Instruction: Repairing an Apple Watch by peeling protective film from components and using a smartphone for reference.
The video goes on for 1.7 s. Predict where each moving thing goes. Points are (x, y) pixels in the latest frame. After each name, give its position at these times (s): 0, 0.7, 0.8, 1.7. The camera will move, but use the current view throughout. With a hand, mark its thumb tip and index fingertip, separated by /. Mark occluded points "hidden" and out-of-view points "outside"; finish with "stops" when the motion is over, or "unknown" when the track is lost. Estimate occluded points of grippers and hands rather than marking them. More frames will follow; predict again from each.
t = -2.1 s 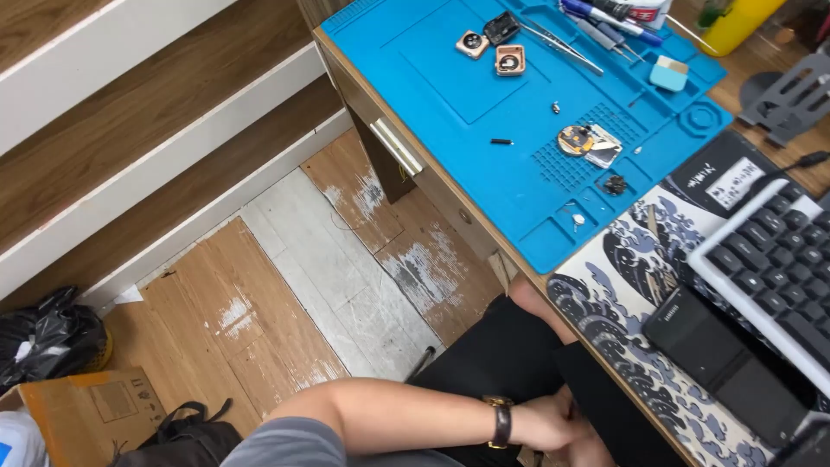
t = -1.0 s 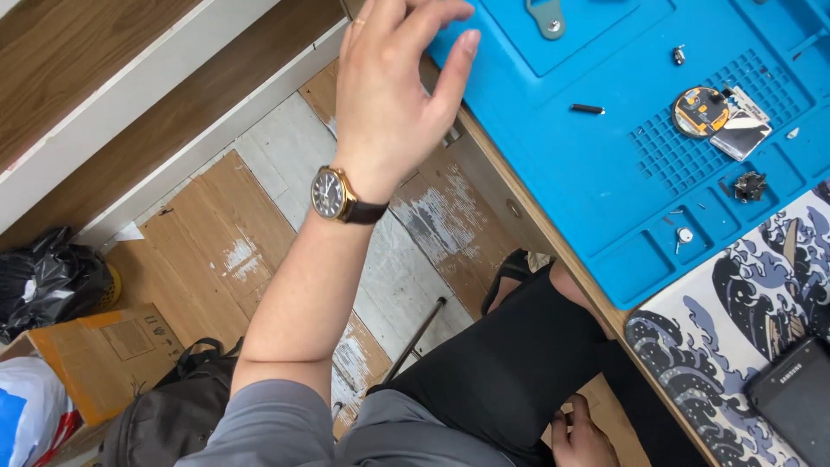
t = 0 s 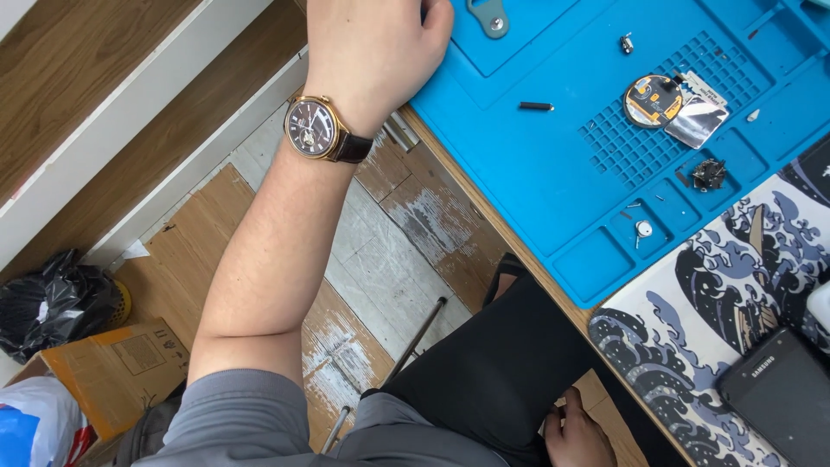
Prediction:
left hand: outside/(418, 11) (563, 454)/(566, 442) (566, 446)/(560, 435) (508, 410)/(500, 404)
right hand: (556, 410)/(562, 394) (571, 412)/(565, 421) (557, 413)/(556, 417) outside/(537, 458)

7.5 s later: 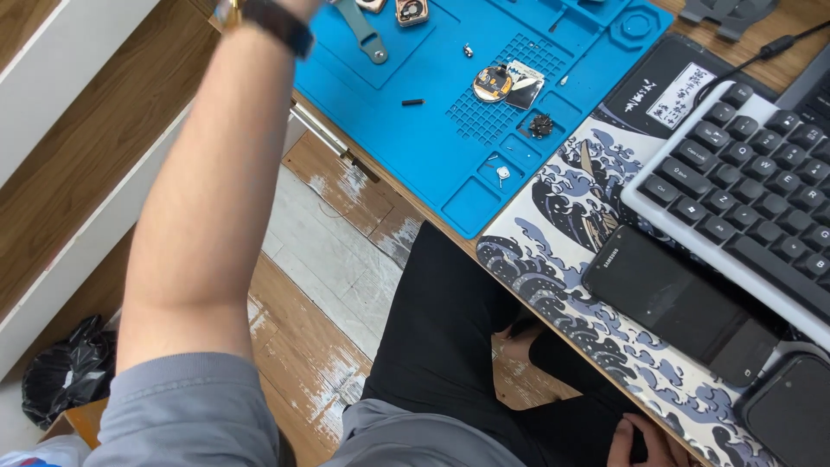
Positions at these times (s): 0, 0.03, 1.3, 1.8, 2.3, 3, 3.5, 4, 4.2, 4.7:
watch screen with blue-tabbed protective film: hidden hidden (546, 464) (540, 452) (539, 465) (529, 445) (533, 457) outside outside outside
right hand: (625, 421)/(624, 417) (619, 420)/(618, 414) (560, 460)/(557, 464) outside/(590, 456) (558, 463)/outside outside outside outside outside outside

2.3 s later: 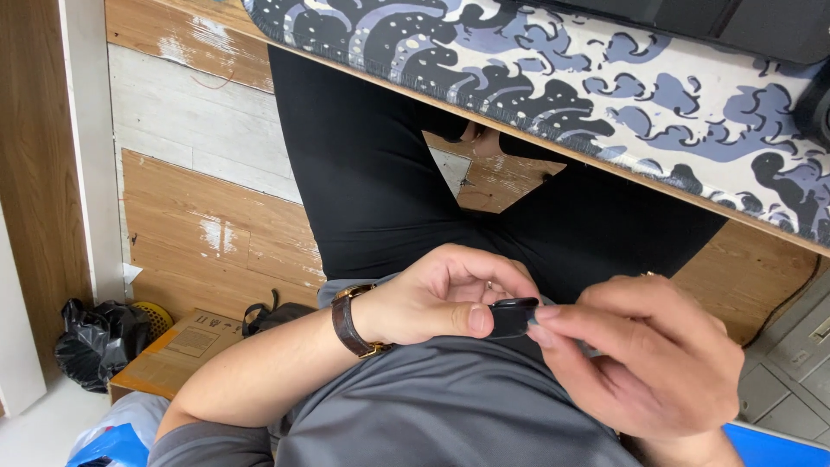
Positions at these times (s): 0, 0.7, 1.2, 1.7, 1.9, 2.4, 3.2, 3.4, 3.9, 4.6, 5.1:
watch screen with blue-tabbed protective film: (512, 317) (490, 306) (499, 318) (517, 334) (520, 346) (522, 377) (528, 299) (532, 284) (531, 303) (492, 326) (476, 330)
left hand: (485, 324)/(536, 300) (458, 300)/(523, 312) (463, 323)/(532, 318) (473, 351)/(547, 315) (470, 361)/(552, 329) (464, 379)/(547, 360) (533, 317)/(529, 263) (531, 292)/(529, 251) (514, 323)/(548, 276) (471, 364)/(515, 301) (445, 366)/(502, 310)
right hand: (537, 304)/(551, 311) (510, 322)/(518, 333) (516, 343)/(527, 344) (540, 375)/(556, 362) (552, 397)/(565, 377) (579, 437)/(564, 411) (585, 293)/(571, 262) (592, 284)/(554, 269) (569, 308)/(555, 300) (537, 341)/(529, 351) (540, 368)/(530, 366)

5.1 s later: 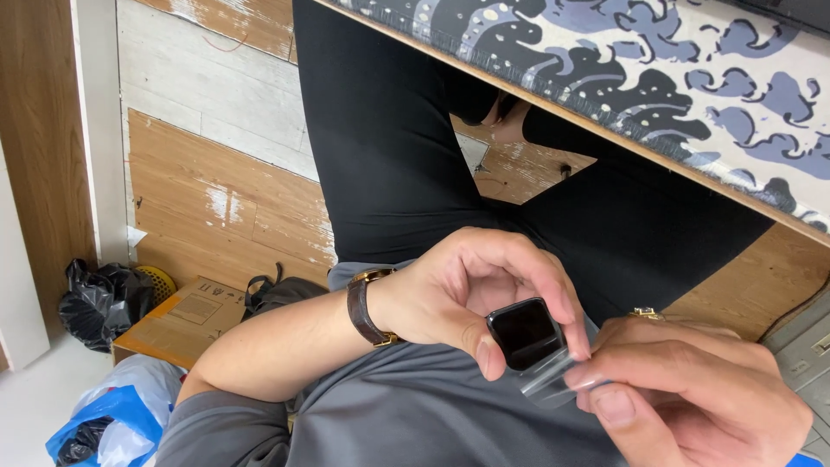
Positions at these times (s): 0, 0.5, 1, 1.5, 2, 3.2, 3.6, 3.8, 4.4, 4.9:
watch screen with blue-tabbed protective film: (524, 333) (529, 349) (532, 347) (530, 341) (556, 322) (583, 268) (578, 266) (570, 282) (574, 300) (559, 288)
left hand: (496, 373)/(560, 316) (498, 390)/(564, 333) (502, 390)/(561, 330) (502, 382)/(562, 326) (542, 365)/(592, 297) (573, 263)/(591, 232) (578, 303)/(605, 242) (542, 293)/(601, 264) (543, 304)/(602, 281) (526, 295)/(591, 284)
right hand: (593, 380)/(575, 374) (597, 390)/(576, 375) (592, 376)/(577, 370) (593, 376)/(578, 361) (596, 327)/(592, 340) (610, 272)/(593, 245) (691, 307)/(617, 267) (623, 291)/(653, 242) (594, 285)/(634, 258) (569, 302)/(586, 326)

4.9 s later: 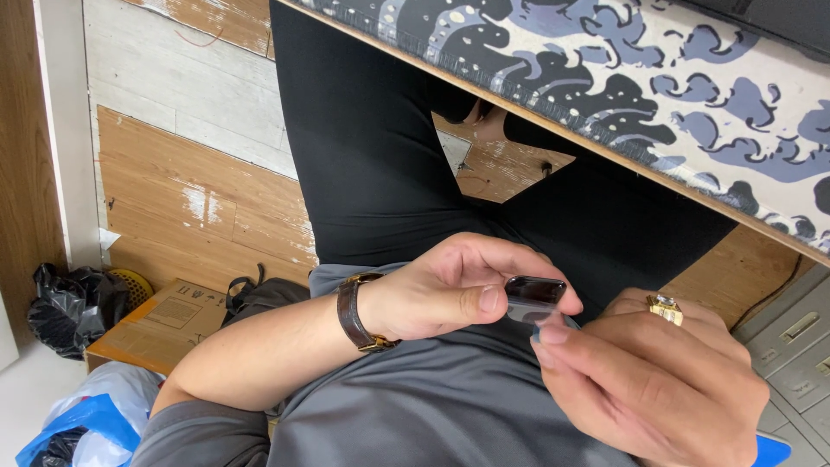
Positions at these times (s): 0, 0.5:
left hand: (501, 302)/(566, 288) (536, 319)/(555, 249)
right hand: (544, 307)/(560, 332) (586, 296)/(583, 260)

